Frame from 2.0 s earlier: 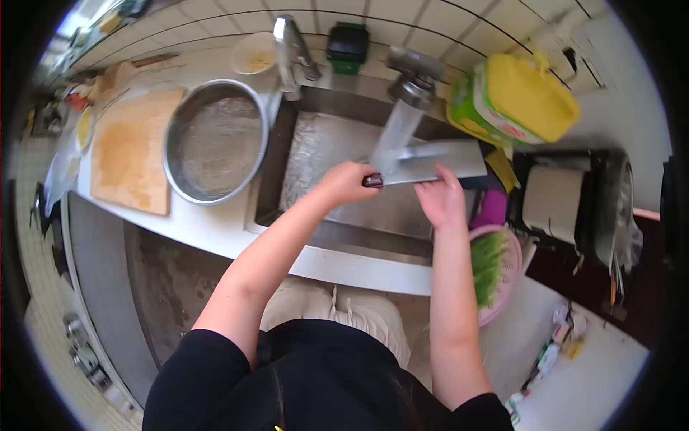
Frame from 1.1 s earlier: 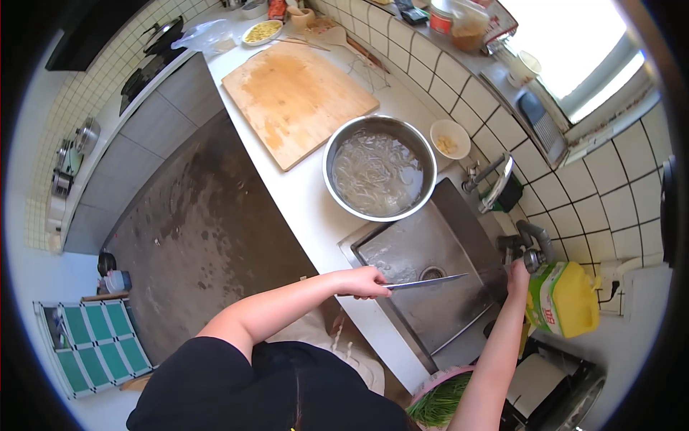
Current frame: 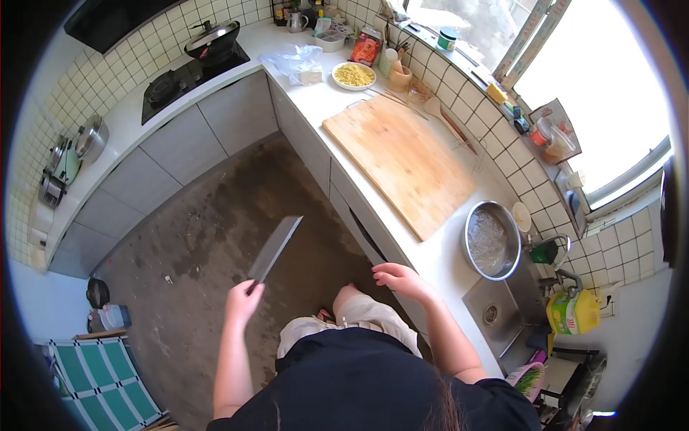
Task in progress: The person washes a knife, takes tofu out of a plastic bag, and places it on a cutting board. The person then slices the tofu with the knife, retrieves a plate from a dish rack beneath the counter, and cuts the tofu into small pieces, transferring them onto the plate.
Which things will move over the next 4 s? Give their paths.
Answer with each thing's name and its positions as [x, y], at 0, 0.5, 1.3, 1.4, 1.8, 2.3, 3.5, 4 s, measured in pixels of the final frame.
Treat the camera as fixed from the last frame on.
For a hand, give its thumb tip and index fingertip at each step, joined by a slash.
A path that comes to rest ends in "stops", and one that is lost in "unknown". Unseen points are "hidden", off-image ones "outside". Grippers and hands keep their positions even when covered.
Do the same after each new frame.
steel cleaver with dark wooden handle: [272, 251] [363, 133] [387, 127] stops
clear plastic bag: [294, 64] [294, 64] [291, 73] [291, 77] [295, 84] [301, 81] [317, 112] [317, 111]
left hand: [261, 287]/[258, 288] [340, 161]/[338, 151] [264, 54]/[264, 50] [273, 51]/[273, 43] [285, 46]/[284, 50] [283, 28]/[281, 31] [297, 67]/[298, 72] [298, 68]/[300, 74]
right hand: [378, 275]/[374, 269] [356, 145]/[349, 146] [387, 131]/[388, 145] [385, 129]/[387, 141] [301, 36]/[300, 34] [303, 68]/[307, 70] [299, 73]/[313, 61] [296, 67]/[308, 65]

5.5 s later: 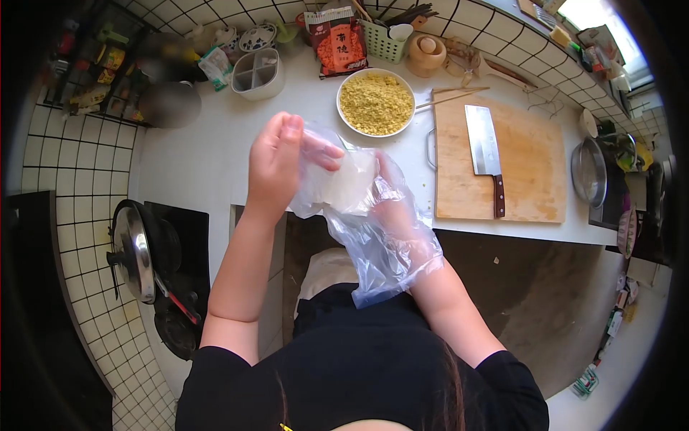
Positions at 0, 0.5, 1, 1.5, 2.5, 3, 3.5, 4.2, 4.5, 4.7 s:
clear plastic bag: [364, 213] [344, 208] [368, 229] [334, 225] [276, 149] [318, 144] stops
white tofu block: [347, 181] [347, 190] [352, 209] [327, 212] [491, 233] [568, 312] [578, 315] [552, 228] [547, 185] [549, 153]
left hand: [294, 118]/[307, 136] [244, 108]/[255, 119] [310, 155]/[325, 160] [258, 138]/[267, 142] [213, 177]/[210, 181] [548, 291]/[545, 285] [586, 303]/[586, 310] [557, 201]/[561, 212] [537, 159]/[535, 163] [539, 142]/[540, 141]
right hand: [374, 165]/[351, 154] [377, 172]/[349, 161] [384, 179]/[352, 169] [368, 188]/[330, 186] [526, 231]/[497, 201] [585, 331]/[588, 304] [581, 336]/[598, 323] [569, 229]/[562, 210] [572, 186]/[567, 161] [566, 166]/[569, 129]

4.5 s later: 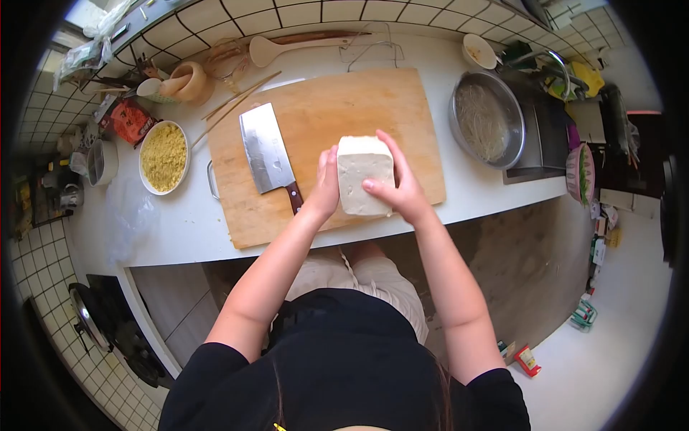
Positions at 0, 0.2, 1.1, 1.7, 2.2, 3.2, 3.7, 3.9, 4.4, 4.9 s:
steel cleaver with dark wooden handle: [270, 156] [270, 156] [265, 160] [329, 124] [404, 113] [333, 87] [377, 115] [357, 142] [349, 146] [357, 143]
white tofu block: [365, 175] [343, 135] [343, 138] [343, 138] [343, 138] [337, 150] [342, 158] stops
left hand: [329, 149]/[347, 147] [301, 133]/[321, 124] [295, 204]/[288, 213] [364, 227]/[364, 210] [316, 150]/[295, 153] [320, 153]/[319, 153] [323, 152]/[308, 149] [324, 161]/[307, 154] [326, 160]/[310, 152] [336, 157]/[319, 137]
right hand: [365, 185]/[378, 135] [347, 155]/[342, 92] [336, 224]/[330, 216] [335, 212]/[328, 207] [409, 160]/[408, 166] [358, 126]/[369, 133] [388, 172]/[392, 181] [384, 189]/[384, 205] [377, 183]/[380, 206] [387, 181]/[390, 205]

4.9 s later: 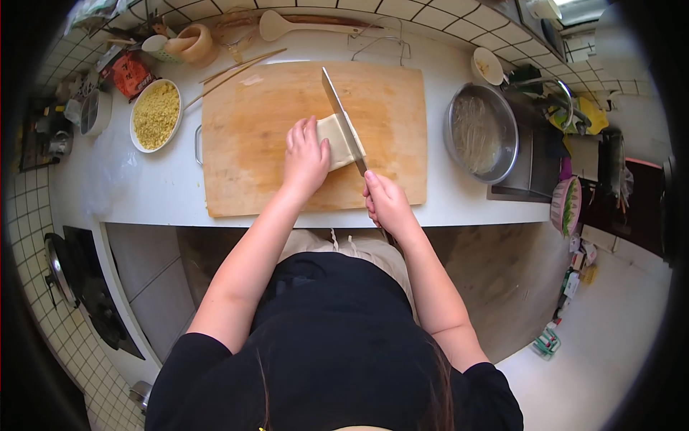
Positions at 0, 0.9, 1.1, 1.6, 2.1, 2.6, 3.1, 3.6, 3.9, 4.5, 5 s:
steel cleaver with dark wooden handle: [347, 129] [355, 131] [354, 130] [348, 126] [341, 129] [356, 128] [357, 135] [359, 144] [339, 139] [338, 137] [333, 138]
white tofu slice: hidden hidden hidden hidden hidden [363, 132] [390, 118] stops
left hand: [324, 140]/[310, 118] [325, 140]/[320, 118] [325, 140]/[320, 118] [326, 140]/[318, 119] [328, 141]/[319, 119] [326, 141]/[315, 119] [281, 101]/[275, 88] [311, 147]/[293, 135] [316, 146]/[296, 131] [316, 146]/[302, 127] [317, 148]/[303, 129]
right hand: [369, 171]/[368, 196] [372, 169]/[377, 196] [372, 167]/[379, 196] [369, 162]/[371, 195] [357, 162]/[361, 189] [374, 163]/[378, 187] [385, 177]/[401, 188] [382, 187]/[379, 211] [362, 182]/[366, 209] [360, 175]/[366, 206] [350, 174]/[356, 201]

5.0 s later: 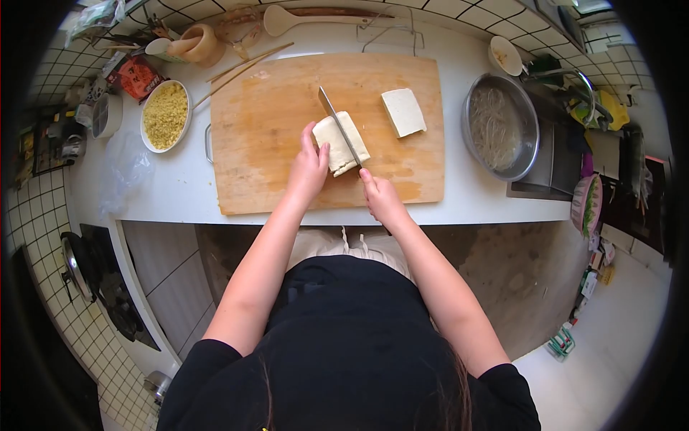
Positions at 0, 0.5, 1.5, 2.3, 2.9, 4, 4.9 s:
steel cleaver with dark wooden handle: [343, 134] [354, 136] [336, 140] [328, 134] [329, 135] [329, 139] [314, 167]
white tofu block: [339, 143] [339, 143] [339, 143] [339, 143] [339, 143] [312, 154] [262, 110]
thick white tofu slice: hidden hidden hidden hidden hidden [340, 137] [323, 153]
left hand: [326, 145]/[312, 126] [322, 144]/[308, 125] [317, 146]/[315, 153] [321, 145]/[316, 146] [325, 149]/[307, 138] [303, 150]/[291, 141] [252, 105]/[237, 85]
right hand: [362, 171]/[368, 199] [378, 166]/[380, 193] [368, 181]/[371, 212] [350, 172]/[356, 202] [349, 172]/[355, 199] [352, 168]/[357, 196] [345, 201]/[371, 205]

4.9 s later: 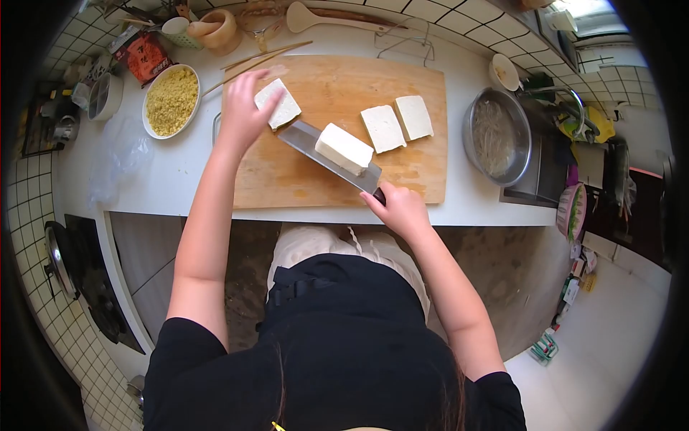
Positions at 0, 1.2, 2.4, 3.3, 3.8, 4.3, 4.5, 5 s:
steel cleaver with dark wooden handle: [334, 162] [328, 194] [427, 184] [369, 169] [359, 165] [359, 159] [351, 158] [350, 149]
thick white tofu slice: [344, 149] [300, 147] [238, 104] stops
small tofu scrap: hidden hidden [360, 161] [340, 147] stops
left hand: [282, 93]/[266, 72] [307, 144]/[308, 139] [314, 148]/[308, 120] [336, 153]/[331, 147] [337, 151]/[334, 149] [329, 153]/[325, 145] [319, 155]/[314, 150] [297, 161]/[294, 160]
right hand: [364, 196]/[386, 202] [364, 227]/[390, 214] [431, 230]/[424, 247] [385, 214]/[388, 234] [379, 202]/[379, 225] [376, 199]/[375, 223] [365, 198]/[368, 218] [370, 188]/[373, 214]

